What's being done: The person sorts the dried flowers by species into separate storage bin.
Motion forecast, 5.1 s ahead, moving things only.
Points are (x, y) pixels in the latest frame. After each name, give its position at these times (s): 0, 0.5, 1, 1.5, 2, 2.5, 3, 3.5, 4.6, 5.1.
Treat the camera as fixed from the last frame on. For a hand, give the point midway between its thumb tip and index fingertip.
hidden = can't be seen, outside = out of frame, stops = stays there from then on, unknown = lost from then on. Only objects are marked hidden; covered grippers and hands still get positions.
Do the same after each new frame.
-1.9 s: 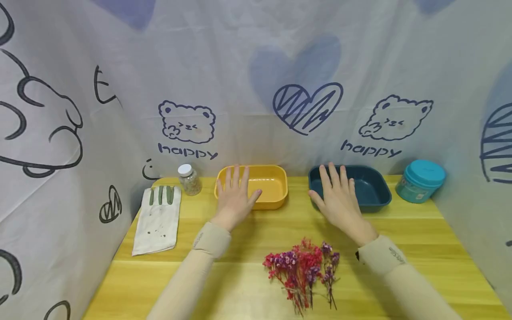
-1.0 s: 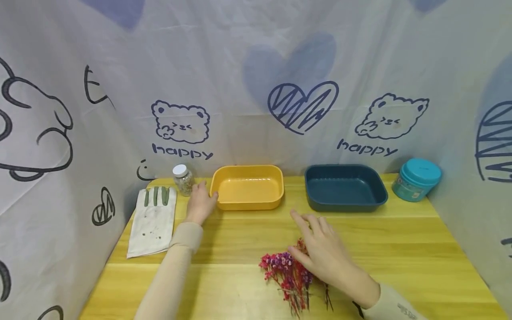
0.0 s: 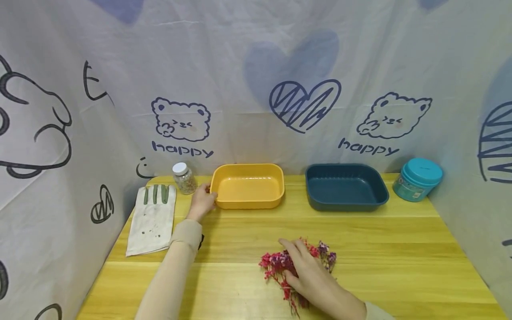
purple dried flower sprig: (282, 262) (288, 255) (280, 218) (271, 193) (267, 180) (260, 175) (251, 173) (246, 170) (231, 181) (228, 185)
right hand: (278, 251) (280, 244) (273, 210) (265, 187) (263, 175) (255, 171) (248, 169) (242, 166) (231, 176) (233, 176)

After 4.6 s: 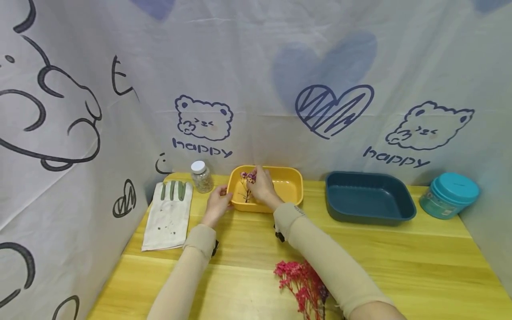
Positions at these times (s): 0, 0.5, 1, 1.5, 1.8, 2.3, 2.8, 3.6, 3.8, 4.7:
long purple dried flower sprig: (350, 286) (350, 286) (350, 286) (350, 286) (350, 286) (350, 286) (350, 286) (352, 280) (354, 277) (363, 257)
right hand: (248, 177) (250, 177) (257, 173) (275, 176) (292, 182) (317, 202) (332, 232) (334, 258) (337, 259) (341, 237)

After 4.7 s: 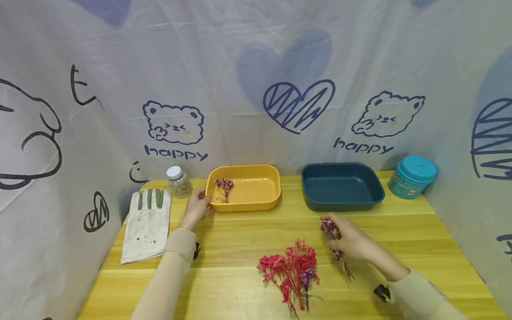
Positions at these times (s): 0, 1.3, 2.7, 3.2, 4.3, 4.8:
long purple dried flower sprig: (334, 242) (307, 210) (276, 180) (270, 178) (246, 175) (243, 183)
right hand: (317, 227) (295, 195) (268, 167) (263, 167) (242, 166) (238, 172)

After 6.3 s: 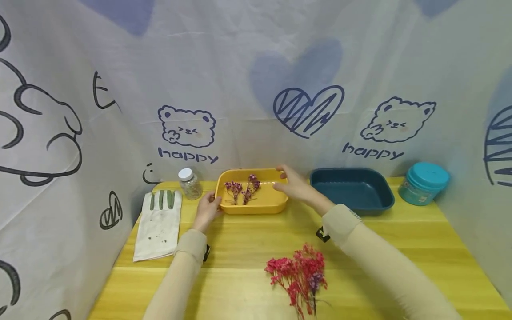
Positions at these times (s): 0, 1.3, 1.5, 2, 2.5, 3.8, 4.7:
small purple dried flower sprig: (315, 282) (315, 282) (315, 282) (314, 282) (316, 281) (300, 214) (284, 177)
right hand: (272, 175) (310, 243) (308, 259) (304, 272) (310, 276) (295, 206) (277, 175)

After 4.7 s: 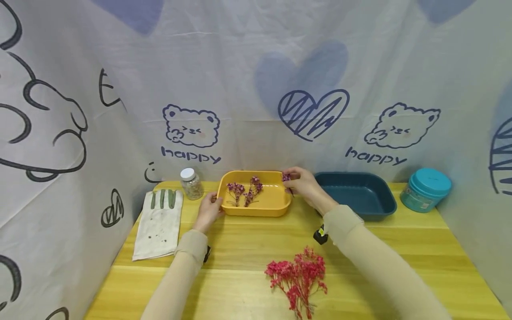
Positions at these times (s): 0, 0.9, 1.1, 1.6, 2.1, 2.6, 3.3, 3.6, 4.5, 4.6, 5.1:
small purple dried flower sprig: (287, 180) (272, 186) stops
left hand: (221, 193) (220, 194) (220, 194) (220, 193) (214, 186) (227, 181) (280, 218) (281, 247) (280, 269) (281, 268) (282, 257)
right hand: (280, 177) (267, 187) (264, 187) (271, 178) (314, 163) (360, 170) (379, 190) (380, 196) stops

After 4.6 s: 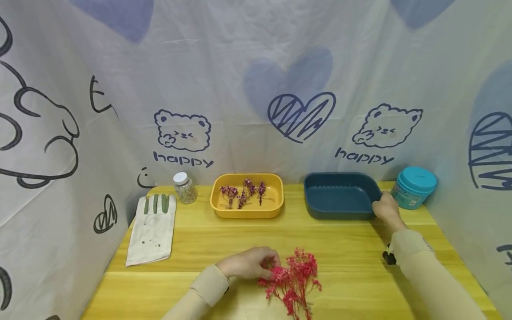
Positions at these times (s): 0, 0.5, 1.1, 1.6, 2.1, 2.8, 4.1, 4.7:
red dried flower sprig: (278, 281) (280, 273) (276, 272) (274, 258) (280, 221) (297, 186) (318, 191) (317, 198)
left hand: (274, 267) (274, 256) (272, 262) (271, 248) (274, 212) (289, 179) (311, 178) (313, 175)

